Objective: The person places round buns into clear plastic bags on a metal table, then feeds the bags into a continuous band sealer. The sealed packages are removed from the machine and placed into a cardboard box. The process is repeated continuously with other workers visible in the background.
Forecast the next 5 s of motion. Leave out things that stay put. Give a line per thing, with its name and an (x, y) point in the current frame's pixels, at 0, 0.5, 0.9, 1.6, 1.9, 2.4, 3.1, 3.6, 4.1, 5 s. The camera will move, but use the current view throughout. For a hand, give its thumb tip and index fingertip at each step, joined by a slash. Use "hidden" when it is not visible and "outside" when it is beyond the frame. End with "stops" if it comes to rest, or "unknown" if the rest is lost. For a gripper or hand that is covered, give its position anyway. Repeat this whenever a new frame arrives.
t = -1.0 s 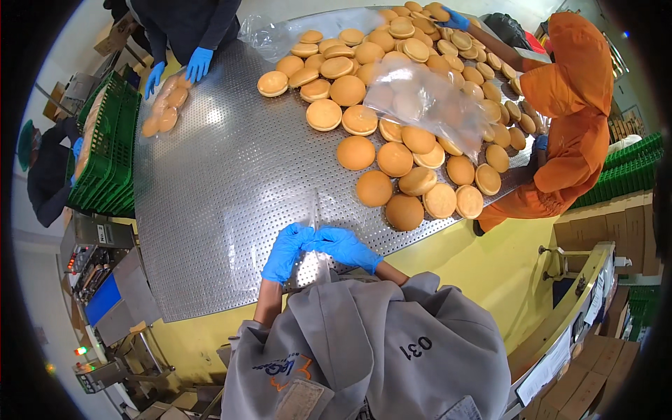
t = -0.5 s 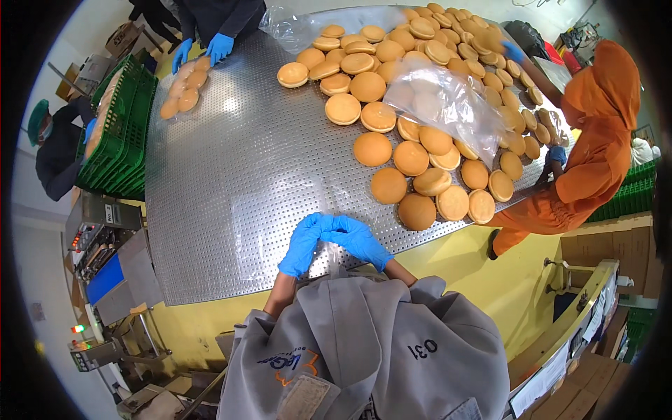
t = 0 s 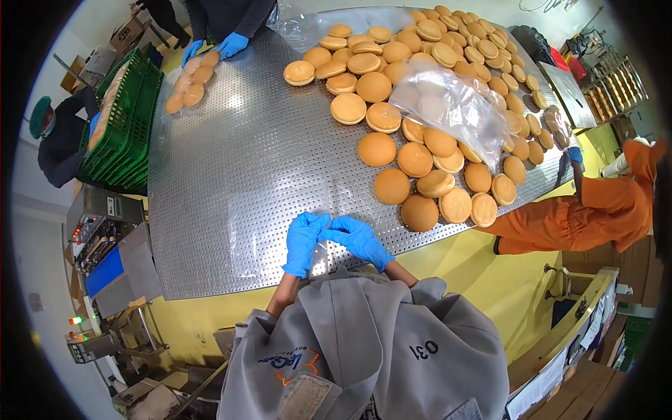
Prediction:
clear plastic bag: (281, 223) (277, 219) (279, 220) (283, 225) (282, 231) (234, 190) (241, 191) (228, 192) (255, 184) (270, 199)
round golden bun: (420, 213) (420, 213) (420, 213) (420, 213) (420, 213) (399, 215) (386, 171) (360, 234) (341, 211) (288, 217)
round golden bun: (392, 186) (392, 186) (392, 186) (392, 186) (392, 186) (392, 186) (377, 188) (365, 214) (334, 191) (283, 195)
left hand: (322, 216)/(322, 226) (308, 208)/(313, 210) (325, 213)/(325, 212) (327, 220)/(321, 226) (330, 230)/(328, 228) (284, 204)/(284, 199) (282, 225)/(285, 214) (268, 217)/(270, 208) (319, 212)/(315, 206) (309, 231)/(312, 222)
right hand: (326, 235)/(328, 230) (328, 234)/(329, 228) (323, 245)/(328, 237) (327, 235)/(327, 229) (342, 225)/(343, 217) (393, 227)/(414, 199) (383, 178)/(386, 167) (362, 243)/(360, 220) (349, 213)/(340, 197) (293, 220)/(287, 202)

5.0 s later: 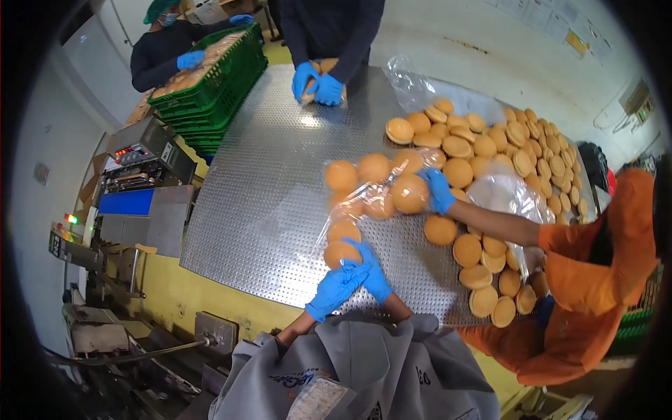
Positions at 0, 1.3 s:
clear plastic bag: (336, 233) (406, 242)
round golden bun: (342, 255) (401, 257)
round golden bun: (343, 233) (413, 233)
left hand: (361, 276)/(365, 269) (426, 310)/(426, 312)
right hand: (346, 260)/(347, 242) (405, 263)/(411, 256)

